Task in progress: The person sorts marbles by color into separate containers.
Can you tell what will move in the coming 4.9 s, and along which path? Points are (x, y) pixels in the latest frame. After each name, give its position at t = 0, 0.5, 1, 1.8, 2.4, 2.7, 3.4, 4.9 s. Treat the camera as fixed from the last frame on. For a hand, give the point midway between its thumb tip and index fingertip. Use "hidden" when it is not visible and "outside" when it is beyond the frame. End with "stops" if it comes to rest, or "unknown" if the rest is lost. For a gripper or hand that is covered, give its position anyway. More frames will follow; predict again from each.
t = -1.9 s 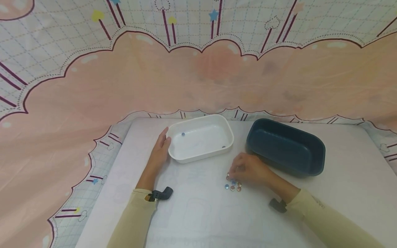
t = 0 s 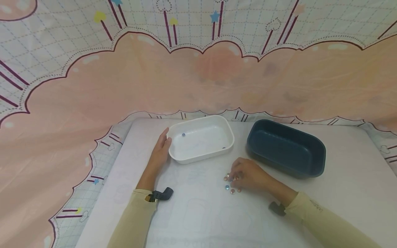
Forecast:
blue glass marble: hidden hidden hidden hidden (229, 180) (228, 177) (227, 163) (219, 134)
right hand: (226, 183) (225, 183) (225, 185) (225, 183) (224, 179) (224, 174) (222, 161) (216, 134)

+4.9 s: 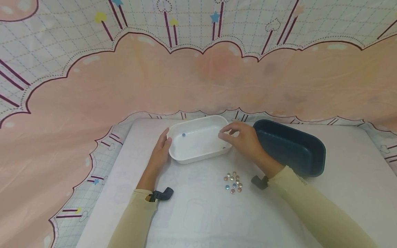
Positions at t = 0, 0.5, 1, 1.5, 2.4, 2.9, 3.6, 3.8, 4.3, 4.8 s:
blue glass marble: (220, 134) (218, 131) (216, 130) (218, 147) hidden hidden hidden hidden hidden hidden
right hand: (216, 134) (214, 130) (213, 129) (214, 128) (219, 145) (222, 157) (222, 178) (222, 180) (222, 183) (221, 185)

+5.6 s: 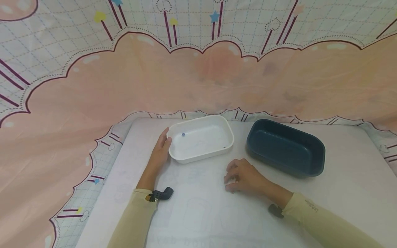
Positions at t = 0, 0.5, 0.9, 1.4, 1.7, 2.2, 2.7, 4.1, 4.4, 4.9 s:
light blue glass marble: hidden hidden (226, 185) (226, 183) (226, 182) (224, 180) (224, 171) (219, 138) (218, 133) (217, 129)
right hand: (221, 186) (222, 186) (221, 185) (222, 183) (222, 182) (220, 177) (220, 168) (216, 138) (215, 133) (214, 129)

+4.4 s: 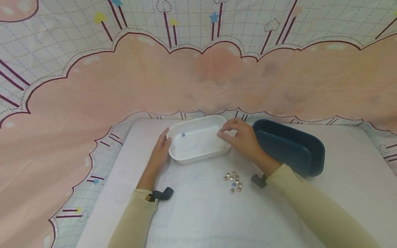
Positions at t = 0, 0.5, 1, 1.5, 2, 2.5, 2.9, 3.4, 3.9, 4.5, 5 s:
light blue glass marble: (218, 134) (217, 130) (216, 129) (218, 138) (219, 148) (219, 148) hidden hidden hidden hidden hidden
right hand: (215, 133) (214, 130) (213, 129) (214, 129) (217, 133) (220, 142) (222, 150) (224, 162) (228, 173) (230, 181) (230, 185)

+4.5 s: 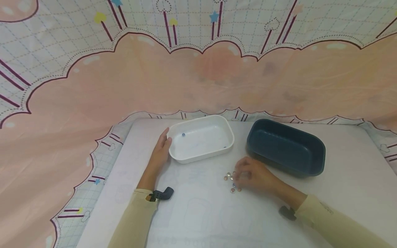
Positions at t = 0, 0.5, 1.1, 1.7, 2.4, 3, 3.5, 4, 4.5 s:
blue glass marble: (234, 185) (234, 184) (233, 184) (233, 183) (233, 183) (232, 182) (230, 178) (225, 169) (223, 154)
right hand: (230, 181) (230, 185) (229, 186) (229, 184) (228, 183) (227, 181) (227, 177) (222, 168) (218, 156)

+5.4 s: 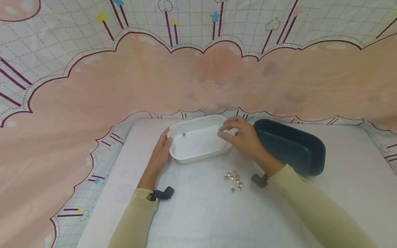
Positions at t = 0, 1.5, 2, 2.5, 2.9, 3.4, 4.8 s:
blue glass marble: (218, 132) (219, 127) (205, 127) stops
right hand: (216, 132) (215, 128) (216, 128) (220, 129) (229, 129) (248, 126) (321, 130)

